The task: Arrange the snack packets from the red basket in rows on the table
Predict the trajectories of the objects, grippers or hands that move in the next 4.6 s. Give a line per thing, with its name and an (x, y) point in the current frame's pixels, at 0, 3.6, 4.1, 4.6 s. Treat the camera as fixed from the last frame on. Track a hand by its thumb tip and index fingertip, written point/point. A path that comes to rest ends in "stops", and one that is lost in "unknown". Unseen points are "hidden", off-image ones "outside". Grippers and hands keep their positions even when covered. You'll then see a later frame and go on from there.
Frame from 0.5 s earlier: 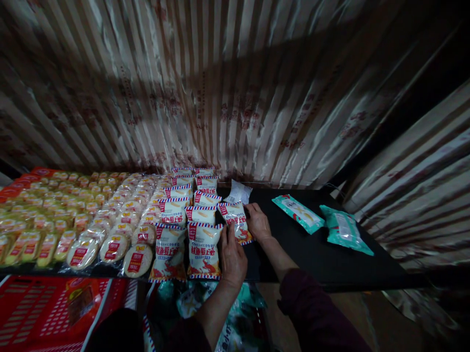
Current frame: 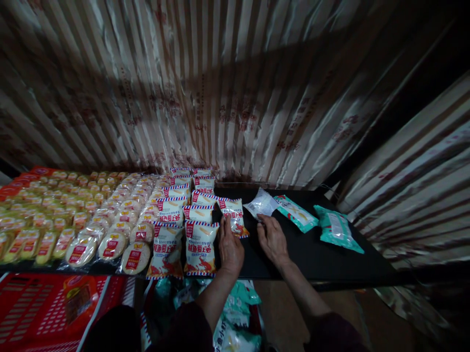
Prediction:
striped-edge shrimp snack packet: (233, 216) (224, 180) (226, 184) (226, 184)
left hand: (231, 237)/(229, 216) (220, 178)/(215, 173) (210, 167)/(207, 161) (208, 173)/(208, 172)
right hand: (260, 224)/(257, 216) (217, 190)/(217, 180) (210, 179)/(206, 176) (201, 183)/(201, 180)

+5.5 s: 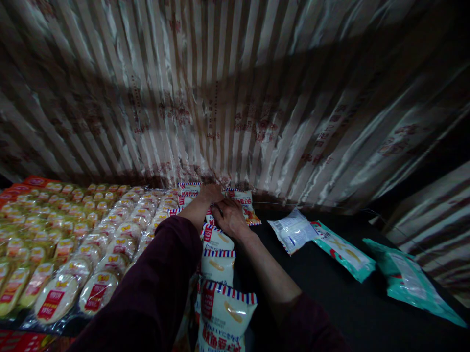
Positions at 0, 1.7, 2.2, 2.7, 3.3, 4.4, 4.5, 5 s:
striped-edge shrimp snack packet: (224, 321) (224, 321) (224, 321) (224, 321) (224, 321) (224, 321) (224, 321) (217, 307)
striped-edge shrimp snack packet: (157, 307) (157, 307) (157, 307) (157, 307) (172, 298) (177, 281) (177, 281) (182, 291)
right hand: (215, 208)/(213, 206) (200, 199)/(204, 193) (202, 199)/(204, 193) (220, 200)/(218, 194) (212, 233)/(215, 216) (230, 227)/(229, 216) (233, 232)/(233, 221) (234, 266)/(234, 242)

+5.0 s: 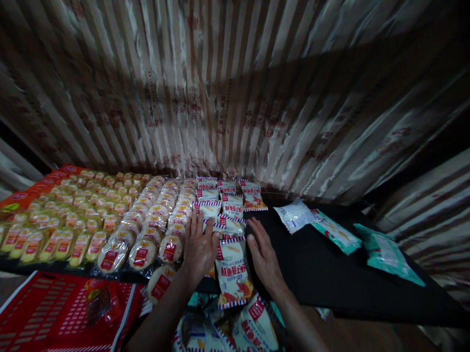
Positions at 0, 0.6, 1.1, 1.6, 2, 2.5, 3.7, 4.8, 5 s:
striped-edge shrimp snack packet: (234, 271) (230, 253) (233, 249) (232, 247) (233, 242) (233, 246) (231, 260) stops
striped-edge shrimp snack packet: (208, 256) (205, 245) (206, 242) (205, 241) (203, 239) (202, 239) (199, 249) stops
left hand: (215, 233)/(214, 219) (213, 248)/(214, 234) (215, 249)/(212, 233) (214, 248)/(209, 232) (216, 252)/(211, 234) (210, 251)/(205, 233) (142, 296)/(154, 287) outside/(204, 335) outside/(210, 343)
right hand: (251, 237)/(249, 222) (223, 263)/(231, 239) (228, 252)/(240, 233) (227, 249)/(239, 232) (226, 249)/(240, 232) (229, 256)/(246, 235) outside outside/(220, 325) outside/(211, 334)

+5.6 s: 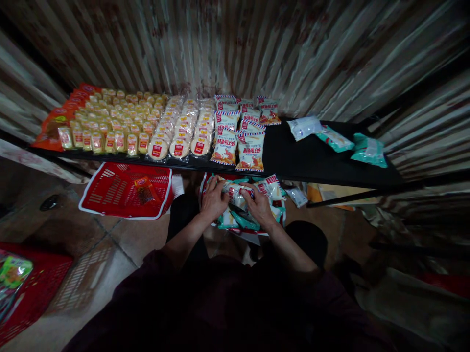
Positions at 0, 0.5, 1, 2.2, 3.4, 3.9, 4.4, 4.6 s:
striped-edge shrimp snack packet: (239, 198) (242, 198) (243, 194) (245, 189) (254, 184) (252, 184) (245, 186) (244, 187)
left hand: (224, 194)/(227, 182) (229, 187)/(224, 184) (229, 192)/(224, 197) (245, 186)/(240, 187) (253, 193)/(246, 187) (246, 192)/(239, 185) (253, 192)/(245, 185) (250, 194)/(245, 186)
right hand: (243, 191)/(240, 186) (256, 186)/(250, 185) (259, 187)/(254, 182) (257, 186)/(252, 180) (261, 195)/(258, 185) (262, 192)/(256, 186) (249, 208)/(251, 189) (253, 206)/(252, 190)

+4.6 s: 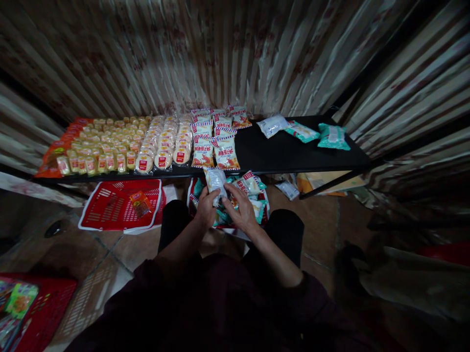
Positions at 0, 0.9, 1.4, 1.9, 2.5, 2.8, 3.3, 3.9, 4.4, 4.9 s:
striped-edge shrimp snack packet: (216, 184) (219, 186) (231, 185) (235, 182) (237, 175) (236, 174) (234, 174) (234, 170) (230, 172) (226, 180)
left hand: (221, 189)/(219, 184) (218, 189)/(219, 180) (215, 184)/(221, 179) (218, 187)/(223, 182) (216, 185)/(220, 183) (213, 183)/(217, 180) (208, 180)/(213, 178) (208, 180)/(212, 178) (212, 179)/(215, 177) (224, 184)/(222, 182)
right hand: (225, 199)/(223, 185) (223, 200)/(224, 184) (225, 200)/(237, 177) (238, 195)/(241, 177) (240, 189)/(243, 172) (239, 188)/(240, 173) (237, 185)/(238, 171) (235, 183)/(237, 170) (233, 185)/(234, 171) (234, 187)/(233, 177)

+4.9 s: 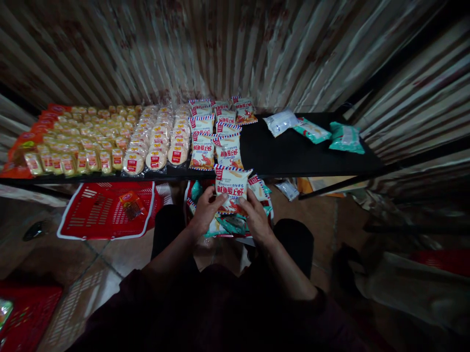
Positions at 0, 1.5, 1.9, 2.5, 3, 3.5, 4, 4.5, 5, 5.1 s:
striped-edge shrimp snack packet: (231, 189) (243, 187) (248, 187) (245, 185) (226, 180) (208, 169) (203, 161) (205, 159) stops
left hand: (228, 194)/(225, 190) (239, 191)/(235, 190) (236, 197)/(235, 186) (240, 201)/(237, 186) (222, 196)/(215, 181) unknown
right hand: (240, 198)/(238, 185) (255, 192)/(248, 186) (260, 194)/(254, 184) (254, 196)/(254, 182) (237, 187)/(233, 180) (212, 183)/(216, 172) (208, 175)/(211, 166) (209, 174)/(213, 165) stops

